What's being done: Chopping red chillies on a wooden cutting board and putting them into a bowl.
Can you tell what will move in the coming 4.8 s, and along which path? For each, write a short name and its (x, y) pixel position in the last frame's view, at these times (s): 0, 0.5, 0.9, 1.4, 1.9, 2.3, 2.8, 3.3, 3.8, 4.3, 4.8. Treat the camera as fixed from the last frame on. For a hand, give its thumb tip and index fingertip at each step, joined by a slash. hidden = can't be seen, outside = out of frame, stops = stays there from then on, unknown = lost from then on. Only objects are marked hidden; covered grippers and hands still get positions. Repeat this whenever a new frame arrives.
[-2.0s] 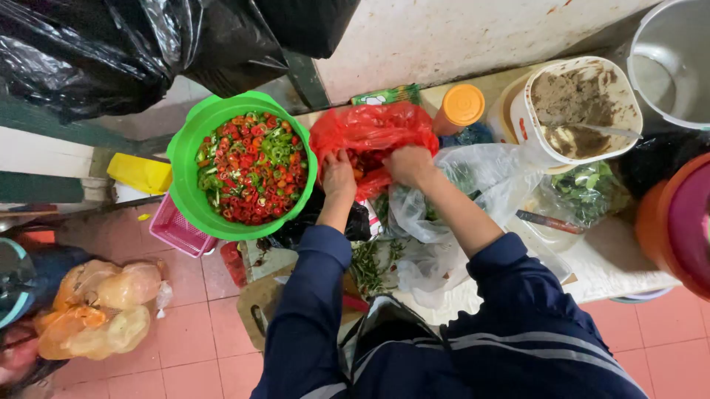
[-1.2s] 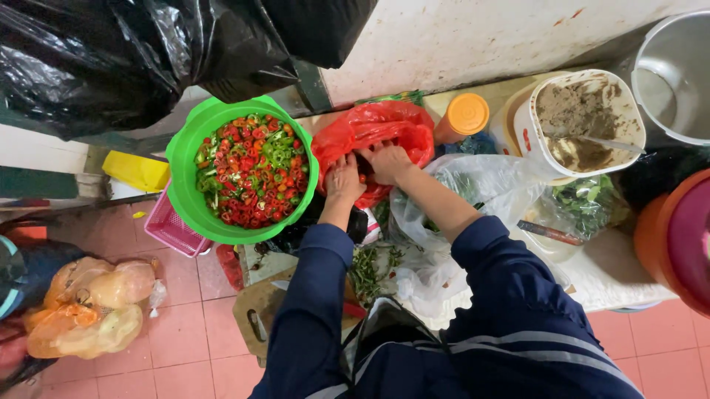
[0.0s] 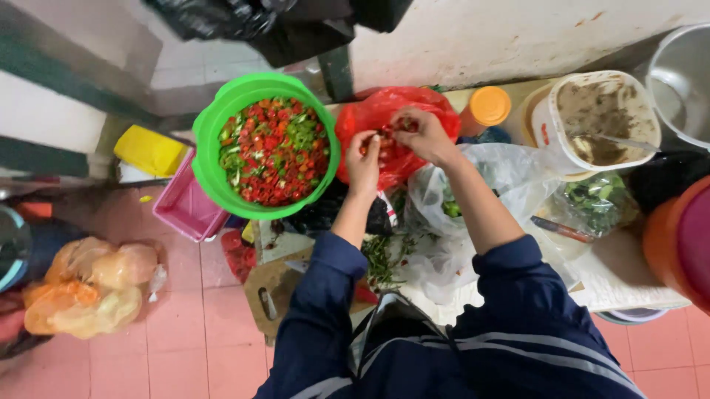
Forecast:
red-handled knife: (355, 290) (355, 290) (355, 290) (345, 277) (360, 294) (344, 294) (339, 288) (333, 284) (323, 282) (332, 289) (326, 280)
handful of red chillies: (389, 133) (282, 243) (288, 239) (294, 236) stops
orange-red chilli: hidden (287, 244) (292, 230) (287, 228) (331, 265) (323, 260) (322, 259) (323, 258) (323, 261) stops
left hand: (378, 139)/(376, 134) (268, 233)/(282, 224) (290, 245)/(280, 227) (289, 239)/(280, 227) (331, 275)/(323, 262) (323, 269)/(315, 267) (319, 266)/(311, 265) (319, 269)/(309, 267) stops
right hand: (393, 140)/(389, 125) (291, 249)/(285, 241) (315, 248)/(300, 237) (344, 293)/(346, 282) (355, 320)/(360, 307) (347, 325)/(339, 297) (345, 325)/(338, 297) (339, 318)/(334, 291) (327, 316)/(321, 286) (342, 325)/(333, 297) (327, 310)/(323, 281)

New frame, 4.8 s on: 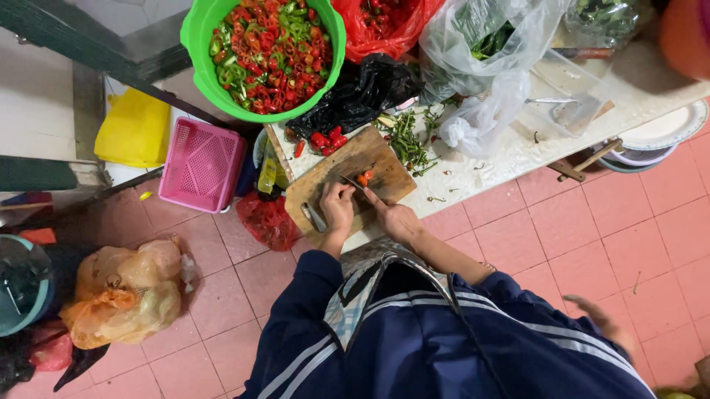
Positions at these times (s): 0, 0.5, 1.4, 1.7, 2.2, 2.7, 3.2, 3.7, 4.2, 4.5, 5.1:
red-handled knife: (367, 193) (377, 198) (374, 200) (366, 196) (383, 198) (389, 188) (379, 199) (376, 198) (369, 197) (376, 205) (376, 204)
orange-red chilli: (362, 180) (362, 174) (362, 176) (360, 176) (367, 174) (374, 172) stops
red chilli: hidden hidden hidden hidden hidden (340, 131) (357, 183) (348, 187) stops
left hand: (355, 187)/(348, 189) (353, 185)/(348, 186) (350, 188)/(339, 183) (349, 190)/(338, 187) (395, 146)/(400, 130) (344, 138)/(336, 129) (353, 185)/(345, 183) (355, 190)/(348, 184) (356, 189)/(347, 189) stops
right hand: (380, 214)/(367, 188) (397, 220)/(380, 197) (399, 219)/(379, 196) (392, 212)/(371, 190) (397, 217)/(384, 194) (403, 207)/(388, 185) (397, 220)/(380, 196) (400, 223)/(380, 197) (387, 219)/(370, 193) (396, 228)/(382, 204) (396, 229)/(382, 205)

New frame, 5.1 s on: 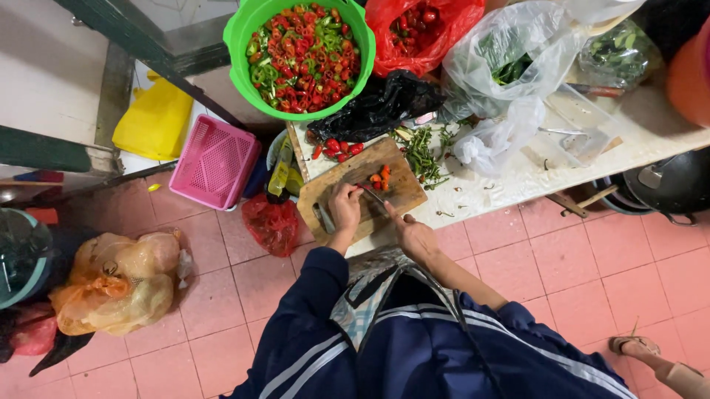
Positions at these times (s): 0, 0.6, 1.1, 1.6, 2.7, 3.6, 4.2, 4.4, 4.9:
red chilli: (359, 188) (371, 182) (368, 182) (366, 182) (378, 180) (378, 180) (378, 180) (378, 180) hidden
left hand: (366, 189)/(357, 190) (363, 189)/(358, 190) (362, 188)/(358, 189) (362, 191)/(353, 186) (364, 153)/(363, 143) (364, 190)/(357, 184) stops
right hand: (401, 230)/(389, 206) (403, 229)/(392, 205) (394, 229)/(386, 210) (403, 227)/(390, 203) (408, 224)/(398, 202) (405, 226)/(393, 203) (405, 232)/(391, 206) (388, 217)/(379, 193) (399, 226)/(387, 201)

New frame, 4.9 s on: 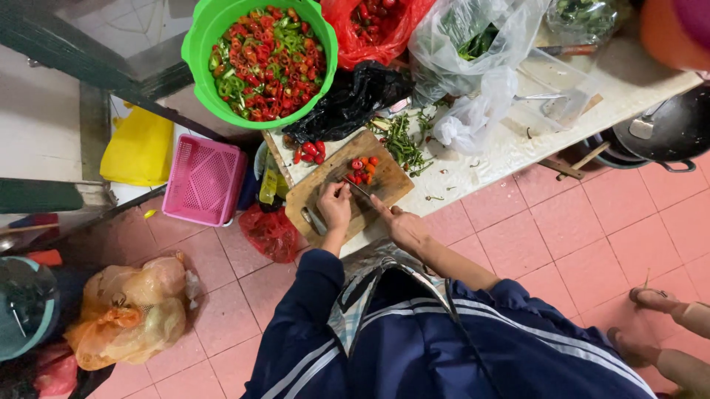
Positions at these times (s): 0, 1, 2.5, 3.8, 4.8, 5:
red chilli: (343, 186) (345, 189) (345, 191) (365, 171) (361, 183) (361, 183)
red chilli: (296, 156) (296, 156) (296, 156) (296, 156) (316, 180) (326, 181)
left hand: (348, 185)/(344, 184) (346, 187)/(344, 187) (343, 190)/(341, 191) (362, 159)/(359, 160) (321, 180)/(318, 172) (326, 188)/(318, 180)

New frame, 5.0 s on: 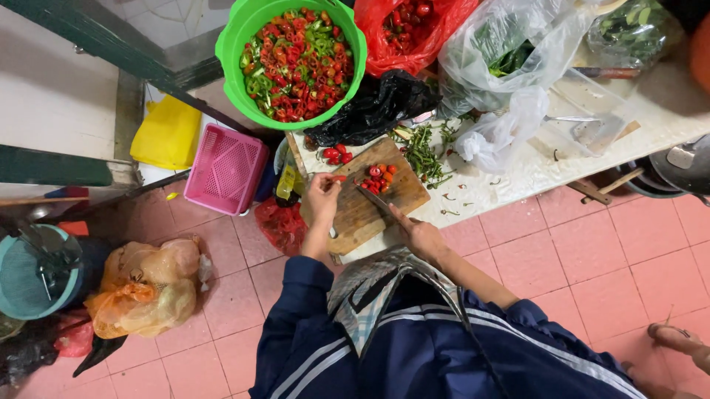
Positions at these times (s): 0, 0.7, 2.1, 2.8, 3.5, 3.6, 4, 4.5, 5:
red-handled knife: (387, 207) (374, 213) (390, 221) (390, 207) (374, 208) (380, 212) (364, 203) (368, 205) (377, 215)
red chilli: (338, 178) (342, 199) (363, 191) hidden hidden hidden hidden hidden hidden
red chilli: hidden hidden (334, 159) (329, 160) (349, 196) stops
left hand: (338, 186)/(331, 177) (347, 198)/(342, 197) (312, 193)/(309, 193) (331, 167)/(327, 157) (351, 196)/(345, 194) stops
right hand: (402, 230)/(393, 207) (391, 236)/(376, 212) (401, 241)/(393, 216) (401, 231)/(393, 208) (392, 231)/(377, 208) (400, 237)/(386, 212) (379, 225)/(367, 201) (380, 226)/(371, 204) (392, 239)/(382, 215)

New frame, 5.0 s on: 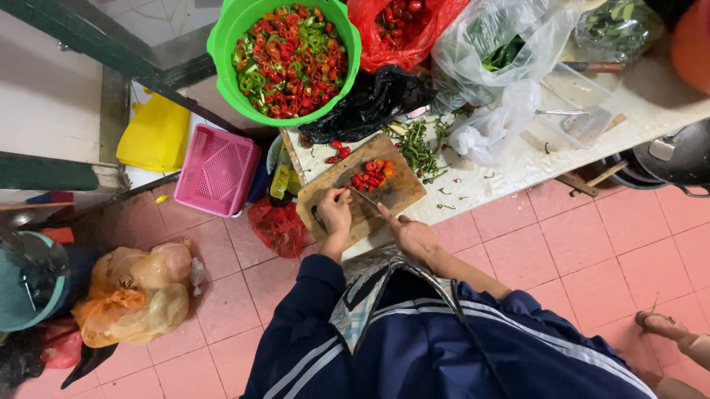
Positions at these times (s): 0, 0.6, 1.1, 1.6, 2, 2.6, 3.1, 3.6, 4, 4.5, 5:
red chilli: hidden hidden hidden (336, 147) (336, 147) (344, 170) (350, 188) (345, 192) stops
left hand: (350, 190)/(345, 190) (347, 192)/(346, 193) (351, 196)/(346, 191) (349, 197)/(340, 195) (319, 180)/(316, 177) (346, 155)/(346, 142) (351, 191)/(348, 189) (345, 191)/(343, 189) stops
right hand: (393, 230)/(382, 206) (398, 233)/(385, 208) (395, 229)/(385, 207) (398, 226)/(380, 207) (398, 229)/(386, 208) (384, 223)/(375, 203) (399, 229)/(385, 206) (395, 231)/(381, 209) (381, 227)/(367, 203) (385, 228)/(370, 205) (394, 233)/(380, 208)

